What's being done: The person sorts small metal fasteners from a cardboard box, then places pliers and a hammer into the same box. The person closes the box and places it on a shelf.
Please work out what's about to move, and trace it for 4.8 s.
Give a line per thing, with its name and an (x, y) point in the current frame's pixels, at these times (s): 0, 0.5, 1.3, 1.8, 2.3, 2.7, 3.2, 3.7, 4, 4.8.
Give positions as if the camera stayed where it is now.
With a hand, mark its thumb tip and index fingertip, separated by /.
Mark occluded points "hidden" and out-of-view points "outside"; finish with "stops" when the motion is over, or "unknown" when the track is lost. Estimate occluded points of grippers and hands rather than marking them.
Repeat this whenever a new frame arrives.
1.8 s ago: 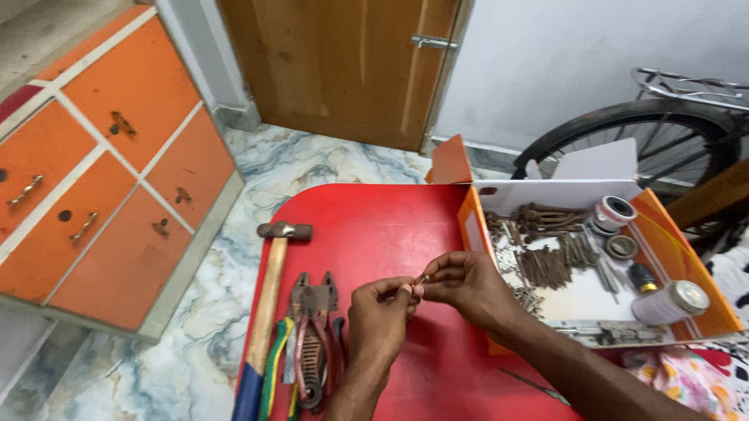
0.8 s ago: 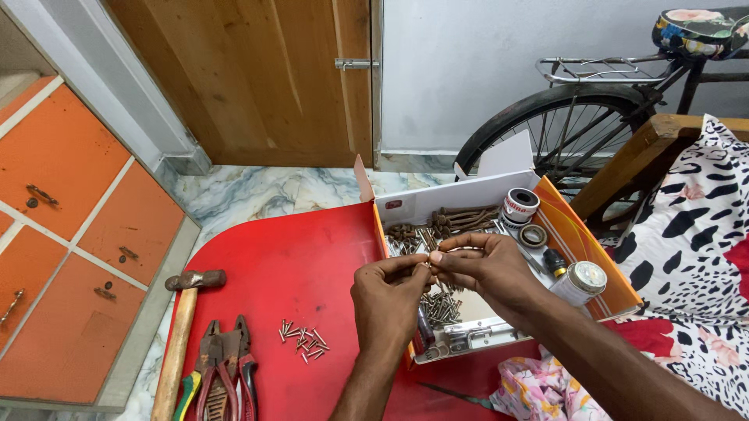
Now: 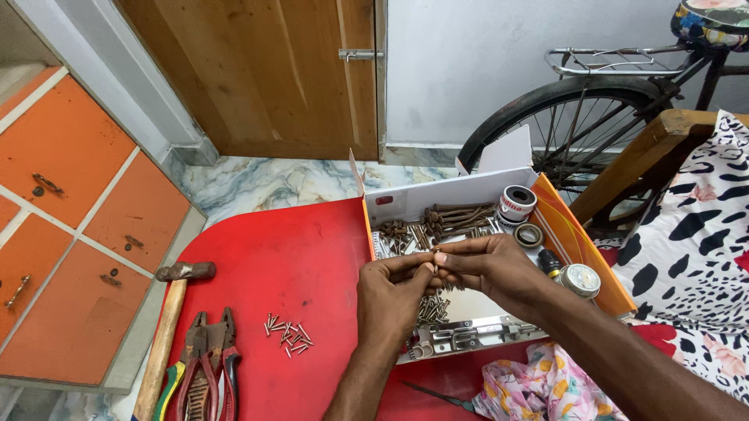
small metal nail: hidden hidden hidden hidden (294, 332) (339, 279) (419, 265) hidden hidden hidden
left hand: (430, 265)/(435, 257) (405, 269)/(419, 264) (293, 319)/(284, 308) (256, 313)/(284, 344) (275, 315)/(294, 331) (316, 270)/(332, 275) (411, 256)/(425, 264) (372, 261)/(385, 259) (296, 305)/(300, 298) (292, 347)/(288, 341)
right hand: (446, 256)/(435, 252) (437, 288)/(432, 278) (329, 313)/(320, 304) (287, 333)/(291, 330) (295, 336)/(299, 330) (341, 288)/(345, 277) (426, 267)/(419, 265) (419, 259)/(415, 254) (336, 282)/(330, 274) (323, 361)/(321, 346)

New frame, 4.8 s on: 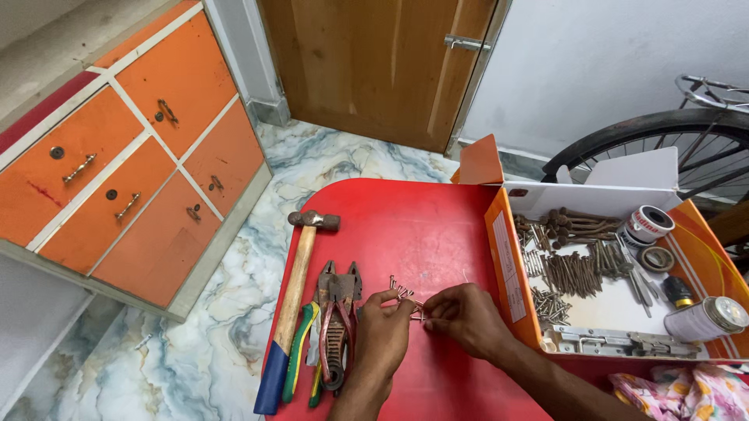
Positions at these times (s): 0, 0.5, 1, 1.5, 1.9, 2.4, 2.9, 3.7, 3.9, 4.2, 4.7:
small metal nail: (420, 319) (422, 319) (474, 264) (563, 255) (545, 275) hidden hidden hidden hidden hidden hidden
small metal nail: hidden hidden hidden hidden hidden hidden (422, 304) (554, 245) (586, 273) hidden hidden
left hand: (410, 304)/(395, 298) (418, 310)/(403, 303) (468, 252)/(474, 263) (577, 252)/(559, 266) (553, 255)/(534, 247) (423, 276)/(414, 273) (418, 291)/(409, 287) (566, 242)/(540, 234) (599, 267)/(554, 260) (598, 283)/(550, 280) (443, 254)/(436, 248)
right hand: (428, 325)/(425, 312) (430, 321)/(424, 310) (477, 272)/(476, 259) (555, 268)/(549, 256) (551, 282)/(541, 270) (462, 282)/(450, 268) (429, 309)/(426, 301) (551, 256)/(545, 254) (568, 284)/(557, 280) (574, 300)/(570, 298) (477, 261)/(465, 250)

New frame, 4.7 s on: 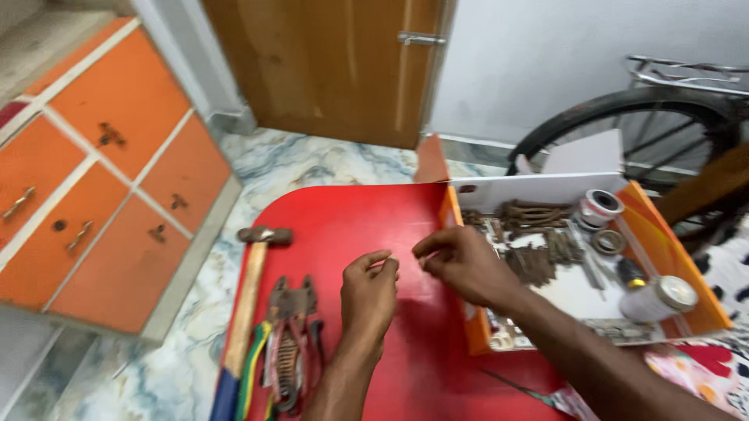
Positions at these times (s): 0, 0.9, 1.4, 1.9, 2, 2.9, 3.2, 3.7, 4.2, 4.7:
small metal nail: hidden (393, 287) (458, 255) (542, 275) (534, 273) hidden hidden hidden hidden hidden
small metal nail: hidden hidden hidden hidden hidden hidden (391, 288) (439, 245) (522, 263) hidden
left hand: (394, 262)/(391, 255) (390, 284)/(383, 283) (457, 255)/(450, 252) (552, 271)/(521, 264) (542, 264)/(518, 257) (375, 291)/(365, 288) (379, 283)/(373, 283) (431, 237)/(430, 236) (526, 268)/(492, 260) (413, 259)/(398, 252)
right hand: (428, 265)/(418, 255) (390, 302)/(389, 293) (459, 262)/(453, 256) (534, 294)/(531, 292) (527, 291)/(524, 292) (398, 288)/(392, 284) (397, 292)/(395, 283) (451, 250)/(442, 244) (518, 275)/(514, 271) (426, 248)/(419, 242)

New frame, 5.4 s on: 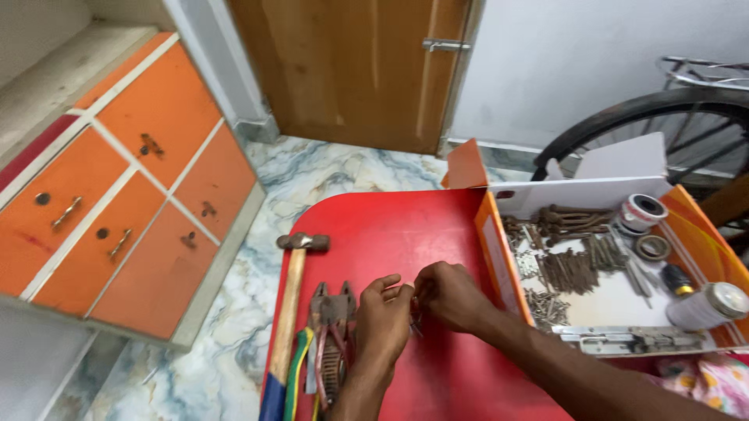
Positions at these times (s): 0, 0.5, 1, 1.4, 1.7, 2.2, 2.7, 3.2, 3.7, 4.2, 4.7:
small metal nail: (415, 301) (533, 253) (545, 296) hidden hidden hidden hidden hidden hidden hidden hidden
small metal nail: hidden hidden hidden hidden hidden (415, 311) (426, 302) (517, 275) hidden hidden hidden
left hand: (410, 287)/(398, 279) (536, 251)/(514, 242) (564, 268)/(541, 256) (471, 266)/(461, 257) (418, 308)/(399, 305) (412, 308)/(401, 304) (420, 297)/(421, 292) (514, 267)/(515, 254) (557, 281)/(550, 270) (409, 292)/(398, 284) (404, 307)/(393, 301)
right hand: (424, 298)/(417, 293) (531, 270)/(526, 267) (553, 291)/(550, 290) (506, 269)/(498, 265) (426, 325)/(424, 304) (419, 319)/(422, 313) (427, 310)/(429, 296) (524, 287)/(520, 267) (563, 301)/(563, 286) (451, 293)/(438, 273) (429, 311)/(418, 308)

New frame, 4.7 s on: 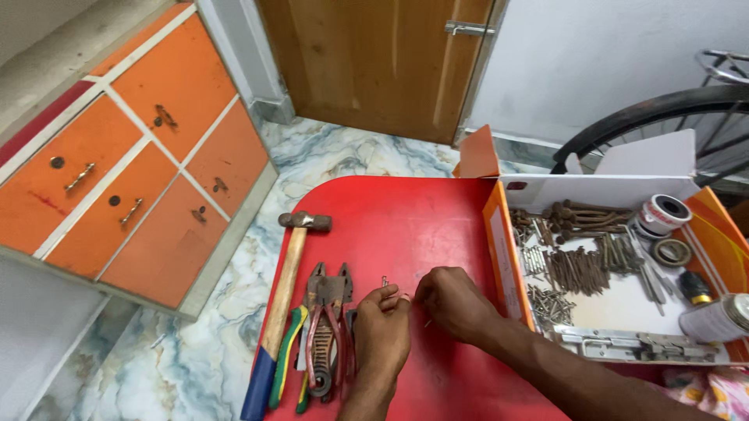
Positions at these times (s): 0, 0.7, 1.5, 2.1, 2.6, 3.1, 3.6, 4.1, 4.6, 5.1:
small metal nail: (413, 301) (563, 278) hidden hidden hidden hidden hidden hidden hidden hidden
left hand: (404, 295)/(395, 289) (565, 278)/(552, 263) (544, 258)/(539, 248) (543, 265)/(542, 254) (551, 262)/(543, 251) (514, 265)/(509, 254) (510, 264)/(505, 255) (513, 269)/(512, 263) (455, 277)/(454, 264) (415, 308)/(413, 295)
right hand: (431, 302)/(420, 298) (574, 285)/(572, 276) (543, 276)/(548, 273) (541, 276)/(546, 275) (570, 289)/(573, 294) (545, 273)/(536, 270) (555, 270)/(545, 267) (558, 268)/(560, 270) (532, 256)/(542, 261) (463, 289)/(456, 280)

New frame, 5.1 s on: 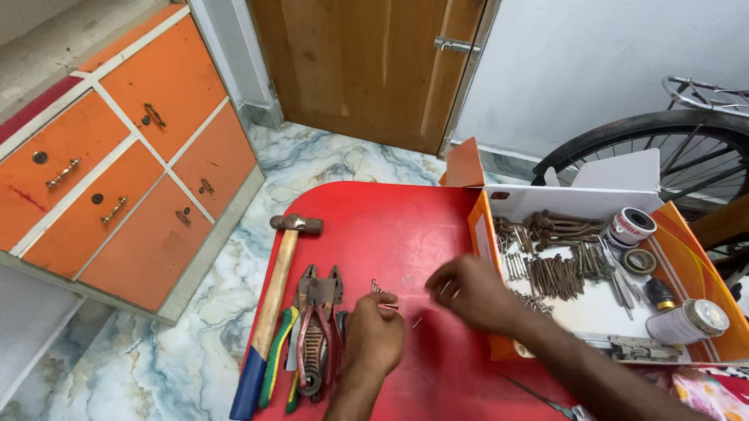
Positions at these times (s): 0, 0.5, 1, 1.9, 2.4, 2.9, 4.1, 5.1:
small metal nail: (417, 323) (426, 310) (435, 297) hidden hidden hidden hidden hidden
small metal nail: hidden hidden hidden hidden hidden (393, 307) (566, 282) hidden
left hand: (393, 315)/(391, 303) (395, 326)/(395, 314) (425, 297)/(420, 291) (525, 264)/(512, 249) (369, 289)/(365, 282) (385, 306)/(379, 295) (571, 278)/(540, 269) (402, 276)/(398, 267)
right hand: (438, 296)/(431, 288) (424, 349)/(419, 332) (435, 304)/(436, 301) (569, 290)/(560, 285) (416, 301)/(401, 284) (410, 313)/(400, 305) (560, 287)/(554, 287) (436, 291)/(420, 279)

